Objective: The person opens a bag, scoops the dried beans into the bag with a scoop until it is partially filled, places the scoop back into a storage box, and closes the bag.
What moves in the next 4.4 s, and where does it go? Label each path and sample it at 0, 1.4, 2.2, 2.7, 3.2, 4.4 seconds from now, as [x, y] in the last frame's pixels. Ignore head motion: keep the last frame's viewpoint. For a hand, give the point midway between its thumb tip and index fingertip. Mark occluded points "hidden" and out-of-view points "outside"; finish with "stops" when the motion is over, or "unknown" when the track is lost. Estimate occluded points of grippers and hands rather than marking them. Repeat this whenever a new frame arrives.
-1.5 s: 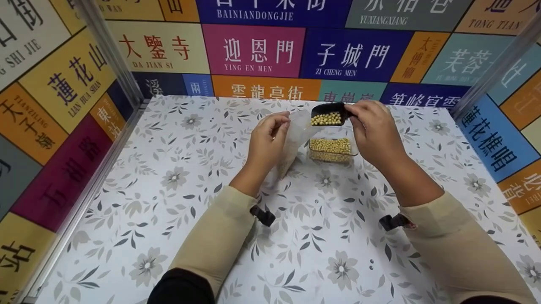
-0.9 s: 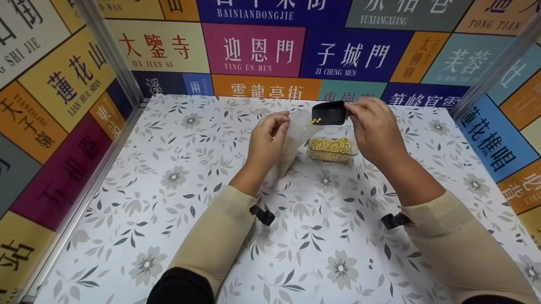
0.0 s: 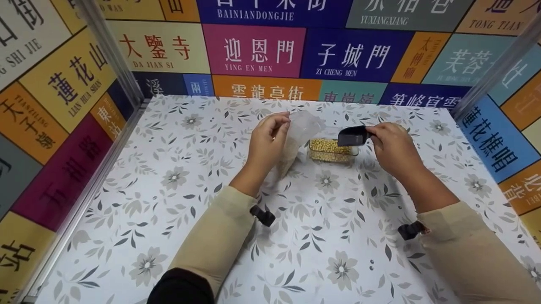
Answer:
black plastic scoop: [353, 136] [333, 145] [326, 143] [333, 140] [341, 132] [328, 115]
right hand: [373, 129] [348, 138] [345, 136] [353, 134] [363, 127] [350, 108]

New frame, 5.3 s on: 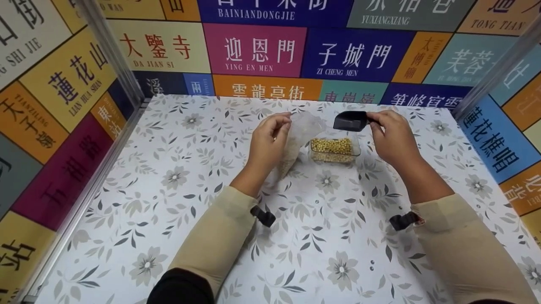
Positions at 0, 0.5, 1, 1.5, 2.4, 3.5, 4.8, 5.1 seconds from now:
black plastic scoop: [352, 121] [352, 134] [345, 138] [339, 140] [329, 138] [341, 131] [330, 115] [333, 116]
right hand: [373, 115] [371, 126] [362, 129] [356, 130] [345, 131] [360, 126] [353, 108] [357, 108]

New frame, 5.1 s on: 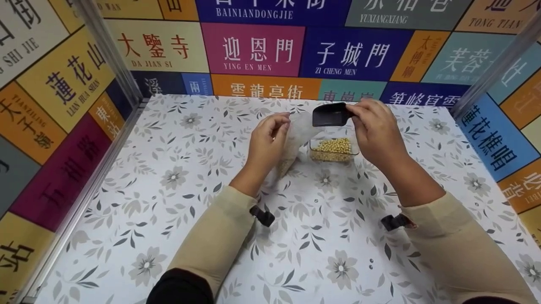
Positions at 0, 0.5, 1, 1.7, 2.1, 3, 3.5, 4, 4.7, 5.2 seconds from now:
black plastic scoop: [331, 115] [348, 131] [346, 143] [332, 144] [326, 145] [334, 137] [343, 118] [333, 113] [324, 117] [336, 112]
right hand: [356, 107] [370, 124] [362, 135] [349, 137] [343, 138] [355, 131] [365, 113] [358, 108] [347, 109] [361, 107]

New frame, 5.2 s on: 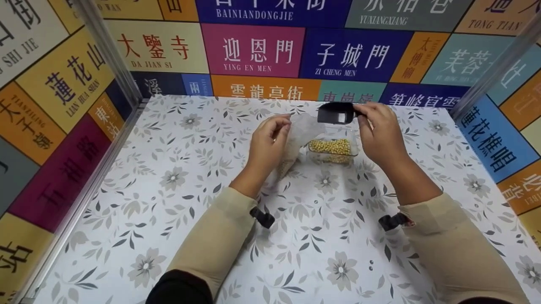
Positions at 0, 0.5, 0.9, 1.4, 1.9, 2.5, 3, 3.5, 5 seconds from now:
black plastic scoop: [336, 113] [344, 131] [345, 137] [335, 139] [324, 140] [326, 140] [334, 136] [341, 115] [344, 110]
right hand: [361, 108] [365, 123] [364, 129] [352, 131] [343, 132] [345, 132] [354, 130] [364, 110] [367, 107]

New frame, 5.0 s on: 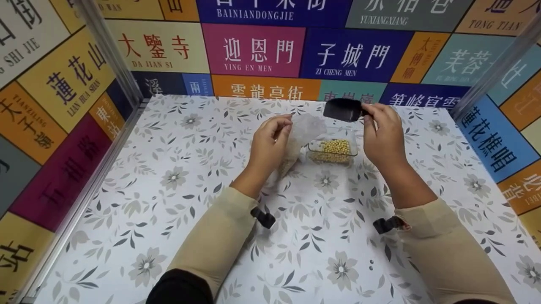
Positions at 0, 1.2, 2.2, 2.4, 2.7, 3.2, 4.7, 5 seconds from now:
black plastic scoop: [344, 110] [327, 147] [363, 152] stops
translucent plastic zip bag: [295, 143] [295, 142] [298, 139] [294, 144] [291, 145] [288, 150] [286, 155] [286, 155]
left hand: [296, 121] [296, 121] [301, 121] [293, 116] [287, 117] [287, 116] [277, 128] [276, 128]
right hand: [368, 107] [346, 134] [313, 129] [315, 128] [310, 131] [305, 137] [315, 132] [316, 133]

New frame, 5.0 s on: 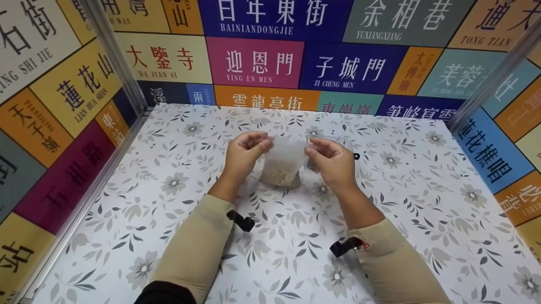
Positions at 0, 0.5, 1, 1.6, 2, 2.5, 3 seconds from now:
left hand: [275, 136] [273, 135] [275, 135] [284, 138] [284, 139] stops

